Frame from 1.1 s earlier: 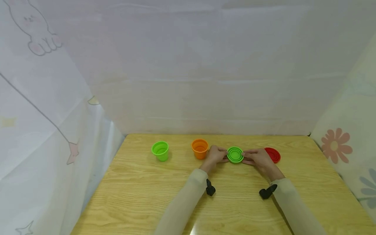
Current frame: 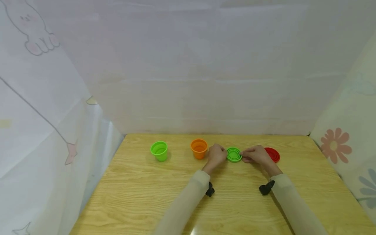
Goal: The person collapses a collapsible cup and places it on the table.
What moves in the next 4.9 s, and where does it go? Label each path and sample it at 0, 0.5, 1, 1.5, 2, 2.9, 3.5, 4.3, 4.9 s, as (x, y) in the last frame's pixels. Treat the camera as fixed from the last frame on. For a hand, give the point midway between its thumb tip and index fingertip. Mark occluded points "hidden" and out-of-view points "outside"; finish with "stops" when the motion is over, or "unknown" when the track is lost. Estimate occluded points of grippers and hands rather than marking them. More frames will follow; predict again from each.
orange collapsible cup: (199, 149) (199, 149) (199, 149) (199, 149) (199, 149) (203, 153) (210, 162) (215, 174) (216, 176)
left hand: (219, 154) (217, 150) (193, 150) (191, 147) (193, 148) (197, 152) (204, 162) (210, 170) (210, 171)
right hand: (236, 154) (231, 148) (212, 149) (202, 147) (199, 147) (202, 152) (211, 162) (217, 164) (215, 168)

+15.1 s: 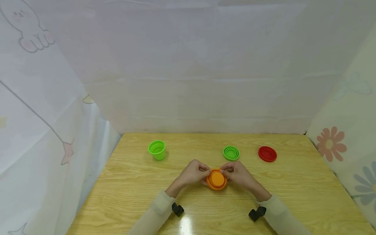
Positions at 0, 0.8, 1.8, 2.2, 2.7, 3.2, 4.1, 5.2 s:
orange collapsible cup: (217, 180) (215, 175) (216, 177) (217, 176) (213, 175) (216, 173) (216, 173) (214, 170)

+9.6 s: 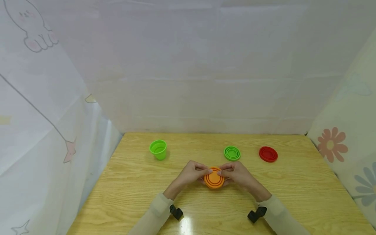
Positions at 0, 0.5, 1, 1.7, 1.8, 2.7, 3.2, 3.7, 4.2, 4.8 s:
orange collapsible cup: (214, 178) (214, 176) (212, 174) (214, 171) (214, 171) (213, 171) (212, 171) (212, 172) (205, 166) (200, 156)
left hand: (207, 172) (207, 171) (205, 170) (203, 165) (203, 166) (203, 166) (202, 166) (200, 169) (193, 162) (188, 153)
right hand: (213, 171) (213, 171) (213, 170) (213, 169) (213, 169) (215, 165) (213, 170) (214, 169) (207, 163) (201, 153)

